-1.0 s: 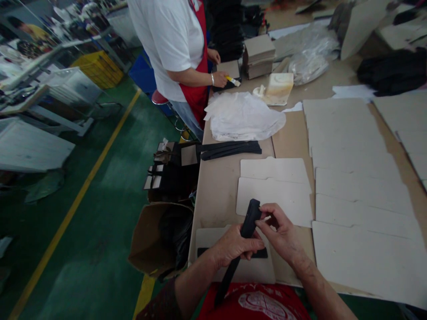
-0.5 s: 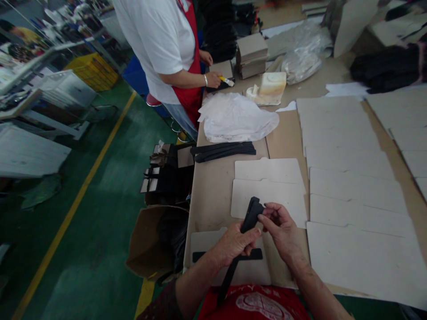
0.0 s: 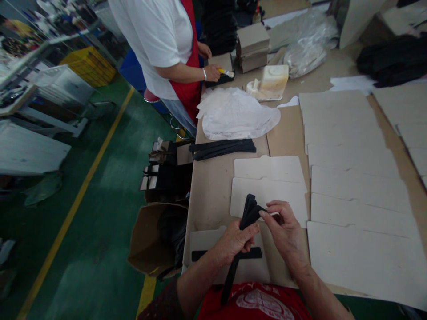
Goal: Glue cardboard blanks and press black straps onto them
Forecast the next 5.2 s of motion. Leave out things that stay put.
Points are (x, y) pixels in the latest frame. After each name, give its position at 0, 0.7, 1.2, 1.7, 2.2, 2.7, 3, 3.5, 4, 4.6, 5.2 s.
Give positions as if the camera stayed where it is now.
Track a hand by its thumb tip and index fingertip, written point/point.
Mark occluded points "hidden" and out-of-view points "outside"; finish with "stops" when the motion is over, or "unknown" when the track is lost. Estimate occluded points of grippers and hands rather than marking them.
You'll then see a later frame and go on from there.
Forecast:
bunch of black straps: (238, 245) (237, 244) (219, 220) (222, 208) (224, 208) (224, 208) (225, 208) (226, 210) (226, 206) (227, 205) (231, 201)
black strap: hidden (258, 215) (266, 212) (266, 200) (268, 199) (267, 199) (268, 198) (270, 199) (267, 199) stops
left hand: (259, 224)/(255, 231) (260, 226)/(254, 232) (236, 215)/(234, 213) (235, 201)/(234, 199) (238, 200)/(236, 198) (238, 200)/(236, 197) (238, 199)/(236, 197) (239, 205)/(239, 204) (238, 198)/(237, 195) stops
right hand: (263, 212)/(267, 214) (261, 217)/(259, 218) (293, 213)/(293, 208) (298, 203)/(296, 199) (298, 202)/(297, 198) (298, 202)/(297, 197) (298, 202)/(296, 197) (297, 201)/(298, 198) (297, 201)/(296, 200) stops

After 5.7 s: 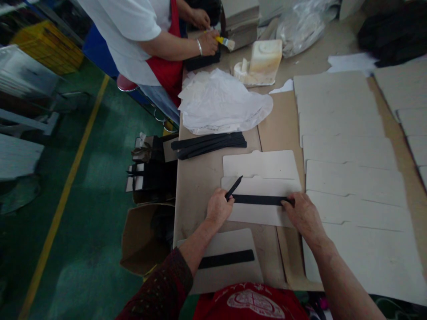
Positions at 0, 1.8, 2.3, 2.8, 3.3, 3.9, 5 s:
bunch of black straps: (222, 204) (168, 253) (171, 295) (181, 263) (227, 247) (237, 243) (213, 196)
black strap: (262, 200) (230, 228) (219, 265) (231, 249) stops
grey cardboard blank: (262, 201) (232, 232) (220, 264) (232, 249) stops
left hand: (231, 198)/(230, 199) (191, 243)/(187, 233) (187, 273)/(179, 268) (193, 247)/(189, 245) (240, 216)/(252, 228) (249, 213)/(255, 225) (228, 188)/(227, 187)
right hand: (285, 201)/(288, 201) (269, 228)/(276, 229) (250, 252)/(256, 246) (270, 227)/(271, 223) (255, 211)/(252, 196) (257, 213)/(255, 198) (290, 171)/(291, 174)

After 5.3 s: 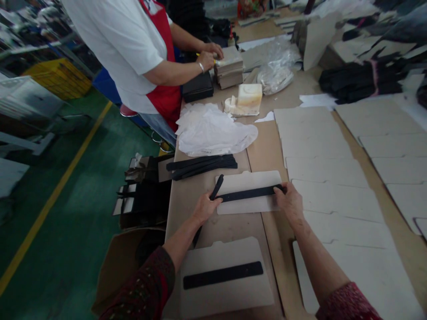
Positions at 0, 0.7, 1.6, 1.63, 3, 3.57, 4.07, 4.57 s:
bunch of black straps: (207, 209) (210, 208) (212, 213) (212, 212) (216, 199) (219, 198) (212, 201) (209, 207)
left hand: (221, 199)/(221, 196) (222, 198)/(221, 196) (226, 208)/(226, 209) (225, 206)/(225, 207) (222, 195)/(222, 191) (227, 194)/(225, 194) (223, 195)/(215, 192) (222, 199)/(217, 197)

